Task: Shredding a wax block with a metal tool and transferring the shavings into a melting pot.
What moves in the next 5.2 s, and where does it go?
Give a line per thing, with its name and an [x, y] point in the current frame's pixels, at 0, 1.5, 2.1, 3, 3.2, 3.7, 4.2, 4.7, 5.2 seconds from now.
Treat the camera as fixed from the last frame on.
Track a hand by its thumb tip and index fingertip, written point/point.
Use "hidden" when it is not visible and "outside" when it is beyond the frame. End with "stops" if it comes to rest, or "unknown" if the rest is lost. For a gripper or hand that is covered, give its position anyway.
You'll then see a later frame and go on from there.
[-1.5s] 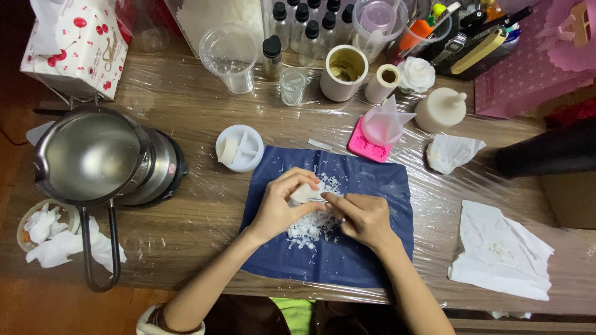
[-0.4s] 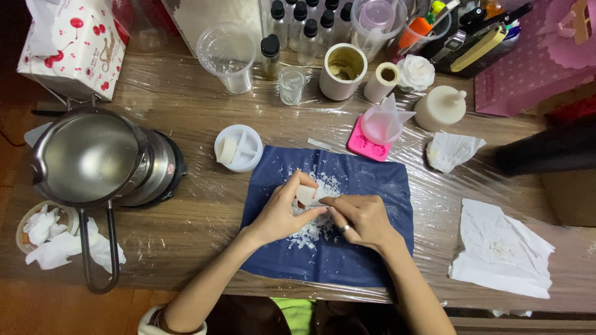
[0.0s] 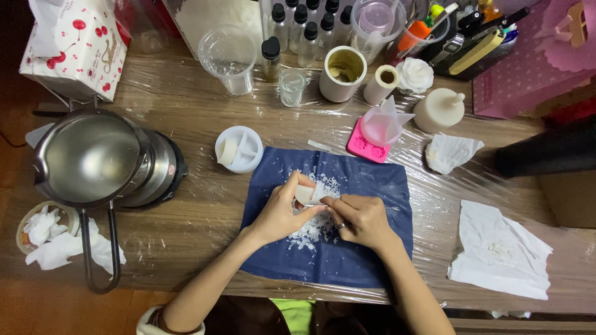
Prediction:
left hand: [319, 209]/[312, 190] [316, 200]/[308, 192] [307, 196]/[304, 187] [317, 199]/[316, 186] [323, 206]/[315, 185] stops
right hand: [329, 207]/[326, 206] [335, 203]/[331, 198] [338, 202]/[334, 199] [331, 201]/[329, 201] [329, 214]/[329, 219] [330, 208]/[326, 207] stops

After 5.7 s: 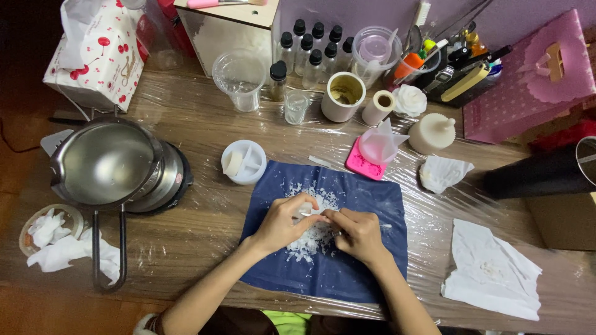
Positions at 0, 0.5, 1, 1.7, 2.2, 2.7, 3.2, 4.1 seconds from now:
left hand: [322, 217]/[317, 210] [322, 213]/[311, 217] [323, 218]/[324, 204] [325, 212]/[316, 217] [322, 217]/[321, 199] [322, 215]/[315, 214] [322, 213]/[320, 190] [322, 214]/[316, 202]

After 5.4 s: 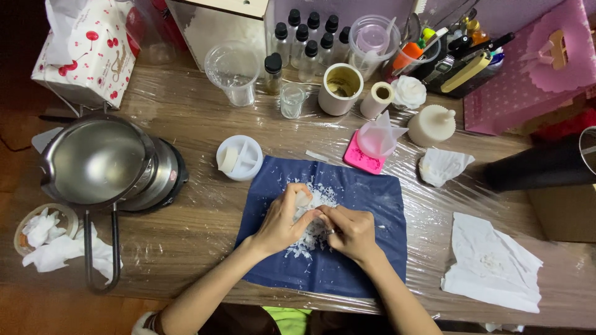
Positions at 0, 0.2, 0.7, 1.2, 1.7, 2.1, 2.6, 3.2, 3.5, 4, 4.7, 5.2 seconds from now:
white wax block: [302, 200] [303, 200] [300, 209] [302, 200] [299, 209] [301, 204] [298, 212] [301, 202] [302, 207] [299, 210] [285, 202] [293, 205]
thin metal carving tool: hidden hidden [314, 211] [313, 210] [312, 209] [313, 211] [313, 213] [317, 214] [319, 214] [322, 215] [329, 210] [332, 208]
left hand: [318, 211]/[307, 197] [319, 212]/[311, 191] [321, 213]/[307, 210] [316, 211]/[307, 199] [320, 213]/[306, 208] [318, 211]/[308, 202] [320, 213]/[306, 211] [315, 211]/[307, 199] [319, 211]/[308, 209] [321, 211]/[309, 212] [310, 199]/[306, 202] [314, 204]/[313, 204]
right hand: [323, 216]/[320, 215] [323, 215]/[321, 215] [324, 217]/[320, 215] [322, 216]/[319, 216] [322, 215]/[319, 214] [321, 217]/[318, 216] [323, 216]/[319, 215] [324, 216]/[321, 216] [324, 216]/[321, 215] [328, 216]/[326, 215] [328, 211]/[328, 207] [332, 213]/[330, 205]

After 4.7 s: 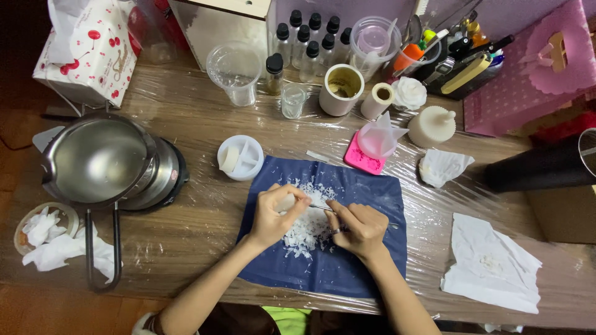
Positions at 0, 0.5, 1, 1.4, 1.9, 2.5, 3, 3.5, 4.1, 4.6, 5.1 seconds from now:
white wax block: [286, 202] [294, 205] [298, 208] [298, 206] [296, 198] [297, 190] [296, 187] [291, 194] [284, 187] [284, 187] [290, 192]
thin metal carving tool: [330, 209] [333, 208] [330, 209] [327, 208] [332, 206] [329, 203] [330, 200] [342, 189] [358, 187] [368, 206] [368, 206]
left hand: [311, 199]/[307, 202] [315, 203]/[314, 203] [314, 208]/[317, 205] [313, 209]/[315, 202] [302, 198]/[302, 190] [310, 199]/[309, 176] [308, 195]/[307, 175] [287, 181]/[302, 188] [278, 175]/[287, 175] [278, 175]/[288, 176] [286, 180]/[296, 184]
right hand: [329, 211]/[329, 207] [333, 213]/[331, 204] [332, 212]/[328, 204] [331, 212]/[329, 207] [337, 210]/[332, 200] [336, 206]/[329, 203] [334, 203]/[330, 201] [346, 197]/[346, 190] [353, 191]/[360, 190] [282, 254]/[285, 200] [280, 243]/[281, 211]

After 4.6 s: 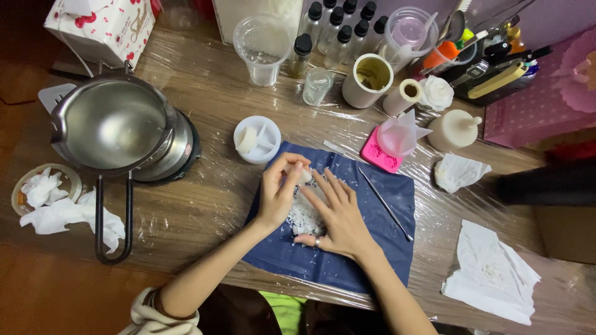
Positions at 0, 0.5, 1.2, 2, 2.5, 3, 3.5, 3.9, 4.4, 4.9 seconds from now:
white wax block: [304, 175] [308, 181] [307, 181] [302, 173] [302, 174] [304, 176] [304, 176] [297, 169] [293, 168] [289, 167]
left hand: [299, 162]/[308, 164] [307, 168]/[316, 173] [307, 166]/[315, 173] [306, 164]/[312, 165] [306, 165]/[313, 166] [308, 167]/[314, 168] [308, 167]/[315, 168] [307, 165]/[309, 161] [300, 167]/[304, 159] [304, 169]/[302, 157]
right hand: [292, 243]/[301, 188] [290, 231]/[295, 199] [338, 189]/[329, 187] [321, 196]/[322, 198] [346, 185]/[329, 185] [308, 209]/[308, 186] [298, 221]/[294, 195] [318, 216]/[321, 185] [316, 214]/[330, 193] [340, 196]/[341, 193]

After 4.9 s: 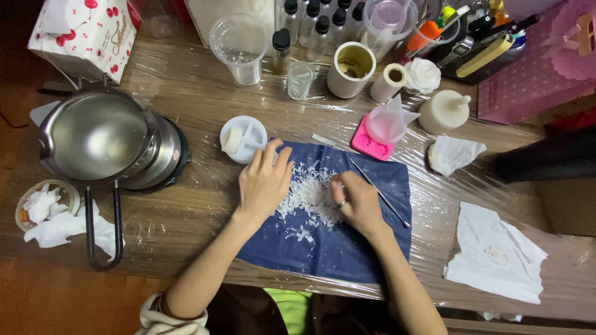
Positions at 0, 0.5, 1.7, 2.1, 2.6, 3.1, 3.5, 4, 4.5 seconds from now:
steel melting pot with black handle: [97, 137] [97, 137] [100, 140] [114, 172] [232, 231] [249, 226] [259, 220] [284, 223] [280, 225]
white wax shavings: [312, 195] [369, 193] [302, 200] [302, 200] [302, 200] [310, 200] [333, 193] [275, 224] [266, 231]
left hand: [291, 162]/[288, 150] [185, 260]/[209, 237] [125, 220]/[130, 189] [124, 299]/[135, 239] [231, 316]/[236, 289] [245, 308]/[253, 284] [258, 297]/[262, 278] [281, 299]/[285, 279] [274, 305]/[282, 282]
right hand: [331, 186]/[332, 183] [361, 163]/[357, 175] [332, 195]/[315, 175] [310, 211]/[309, 180] [311, 195]/[323, 184] [312, 190]/[324, 192] [332, 166]/[331, 180] [278, 204]/[282, 204] [274, 216]/[288, 215]

